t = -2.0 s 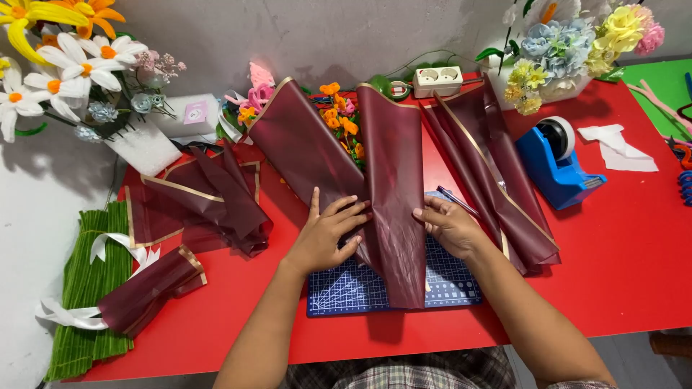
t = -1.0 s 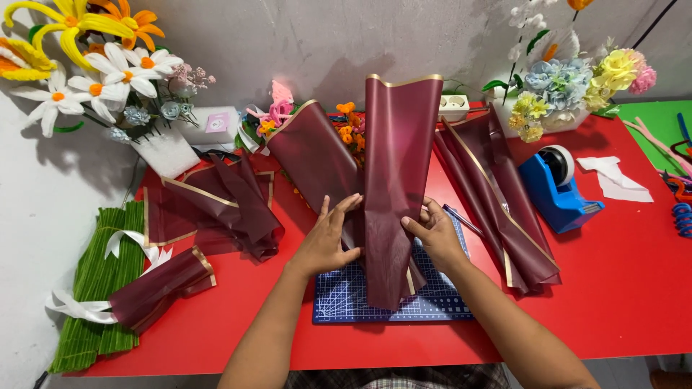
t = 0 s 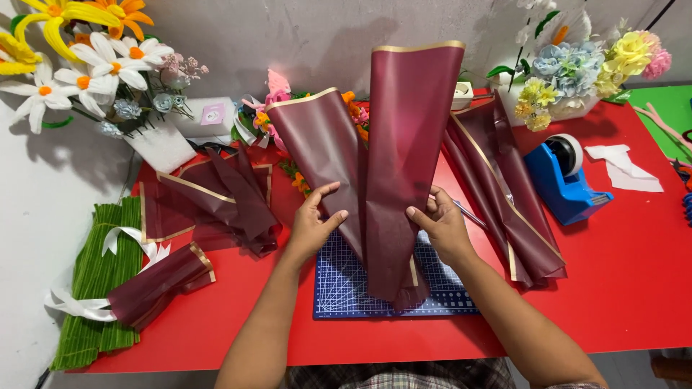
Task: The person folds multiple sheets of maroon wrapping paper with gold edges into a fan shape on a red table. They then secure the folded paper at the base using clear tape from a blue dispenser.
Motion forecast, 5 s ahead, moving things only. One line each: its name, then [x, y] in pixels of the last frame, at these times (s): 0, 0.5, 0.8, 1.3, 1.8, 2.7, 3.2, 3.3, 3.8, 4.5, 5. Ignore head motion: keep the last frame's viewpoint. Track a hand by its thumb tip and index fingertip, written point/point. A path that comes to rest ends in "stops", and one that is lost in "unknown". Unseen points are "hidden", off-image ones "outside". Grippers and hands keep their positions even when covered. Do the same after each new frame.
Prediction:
maroon gold-edged folded wrapping sheet: [401, 175] [383, 187] [381, 187] [382, 188] [382, 187] [377, 188] [382, 188] [385, 181] [379, 189] stops
left hand: [344, 212]/[337, 182] [347, 212]/[338, 184] [346, 210]/[336, 181] [346, 204]/[344, 190] [372, 238]/[344, 182] [370, 241]/[342, 178] [368, 229]/[342, 177] stops
right hand: [404, 210]/[413, 183] [394, 218]/[402, 192] [394, 218]/[401, 192] [395, 219]/[404, 194] [391, 222]/[403, 196] stops

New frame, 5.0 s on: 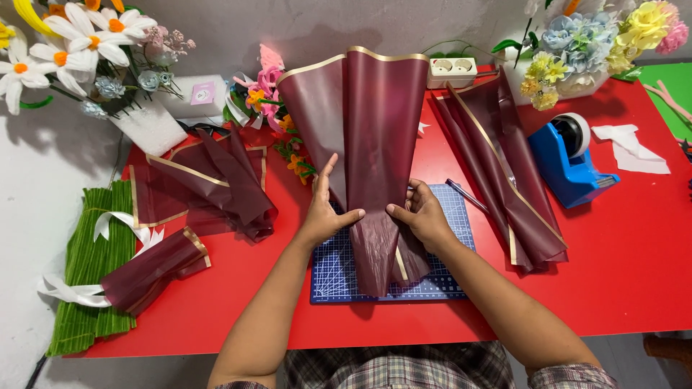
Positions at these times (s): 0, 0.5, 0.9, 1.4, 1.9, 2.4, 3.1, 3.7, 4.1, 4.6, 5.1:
left hand: [367, 217]/[336, 154] [366, 212]/[337, 155] [362, 207]/[332, 160] [393, 258]/[400, 212] [388, 268]/[394, 209] [385, 291]/[394, 211] [389, 250]/[395, 207] [387, 253]/[391, 211] [388, 251]/[392, 209] stops
right hand: [385, 209]/[398, 179] [386, 204]/[397, 179] [387, 203]/[399, 179] [391, 203]/[401, 179] [398, 200]/[402, 180] [397, 200]/[402, 181] [394, 202]/[399, 182] [389, 234]/[388, 209] [391, 222]/[393, 190] [398, 213]/[400, 187] [399, 212]/[399, 188]

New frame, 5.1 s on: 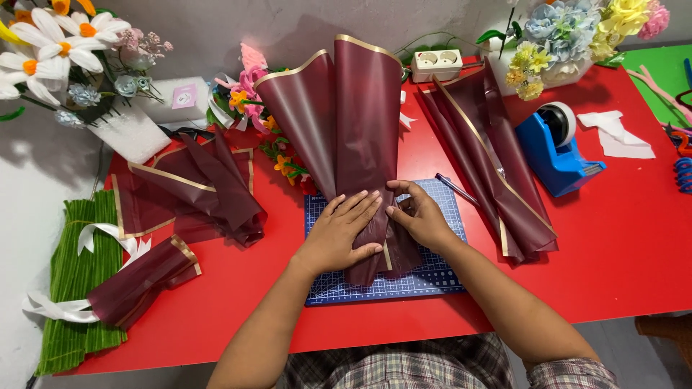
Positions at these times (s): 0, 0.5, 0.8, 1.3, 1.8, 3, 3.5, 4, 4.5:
maroon gold-edged folded wrapping sheet: [318, 151] [317, 149] [317, 148] [319, 148] [320, 147] [320, 150] [317, 167] [322, 176] [326, 185]
maroon gold-edged folded wrapping sheet: [365, 161] [367, 162] [367, 162] [367, 161] [368, 161] [366, 161] [379, 106] stops
maroon gold-edged folded wrapping sheet: [496, 157] [496, 157] [510, 154] [507, 136] [487, 147] [499, 89] [379, 150] [367, 160] [369, 152]
left hand: [381, 251]/[381, 203] [381, 251]/[382, 203] [381, 250]/[382, 203] [381, 251]/[383, 203] [381, 251]/[383, 203] [380, 252]/[381, 204] [382, 252]/[374, 210] stops
right hand: [389, 210]/[389, 185] [469, 169]/[474, 148] [521, 180]/[532, 164] [520, 170]/[529, 137] [489, 181]/[502, 153] [503, 153]/[504, 141] [409, 195]/[405, 181] [415, 205]/[401, 181] [418, 199]/[408, 168]

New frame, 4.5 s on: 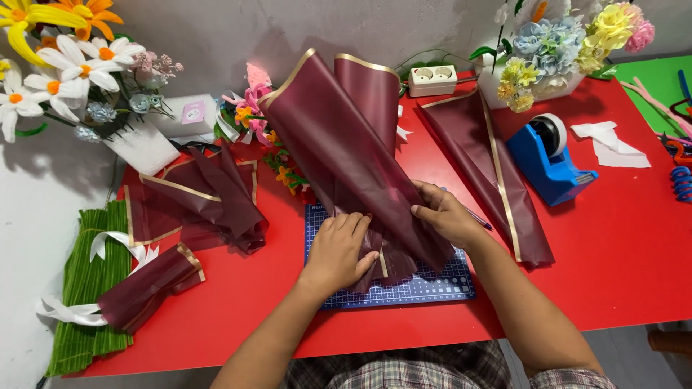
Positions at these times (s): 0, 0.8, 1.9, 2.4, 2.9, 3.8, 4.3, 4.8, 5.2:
maroon gold-edged folded wrapping sheet: [323, 194] [319, 130] [317, 137] stops
maroon gold-edged folded wrapping sheet: [372, 117] [370, 157] [366, 163] [366, 163] [366, 163] [364, 166] stops
maroon gold-edged folded wrapping sheet: [355, 162] [325, 188] [314, 193] [316, 191] stops
left hand: [377, 256]/[368, 222] [359, 257]/[357, 245] [339, 233]/[323, 214] [344, 237]/[322, 212] [347, 238]/[320, 210] stops
right hand: [412, 208]/[403, 178] [381, 216]/[375, 194] [377, 221]/[363, 197] [376, 222]/[362, 197] [376, 223]/[362, 197] [378, 229]/[371, 202] [380, 227]/[375, 202] stops

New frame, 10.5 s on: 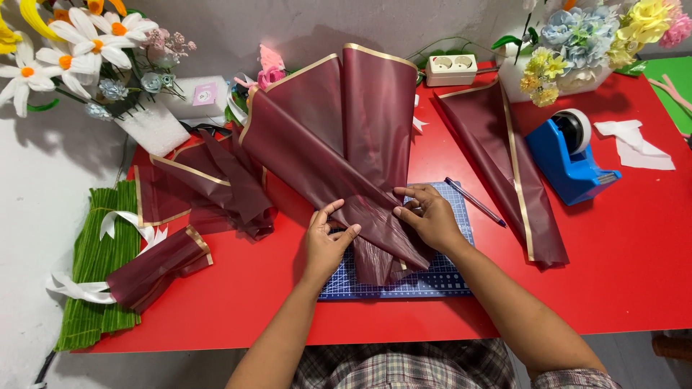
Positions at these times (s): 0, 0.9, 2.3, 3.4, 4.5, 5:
left hand: [358, 228]/[341, 201] [358, 226]/[340, 200] [366, 235]/[340, 201] [367, 237]/[336, 204] [374, 240]/[378, 231] [373, 239]/[378, 231]
right hand: [397, 210]/[397, 188] [397, 211]/[397, 188] [400, 212]/[397, 187] [398, 216]/[397, 188] [516, 177]/[528, 155] [520, 199]/[540, 157]

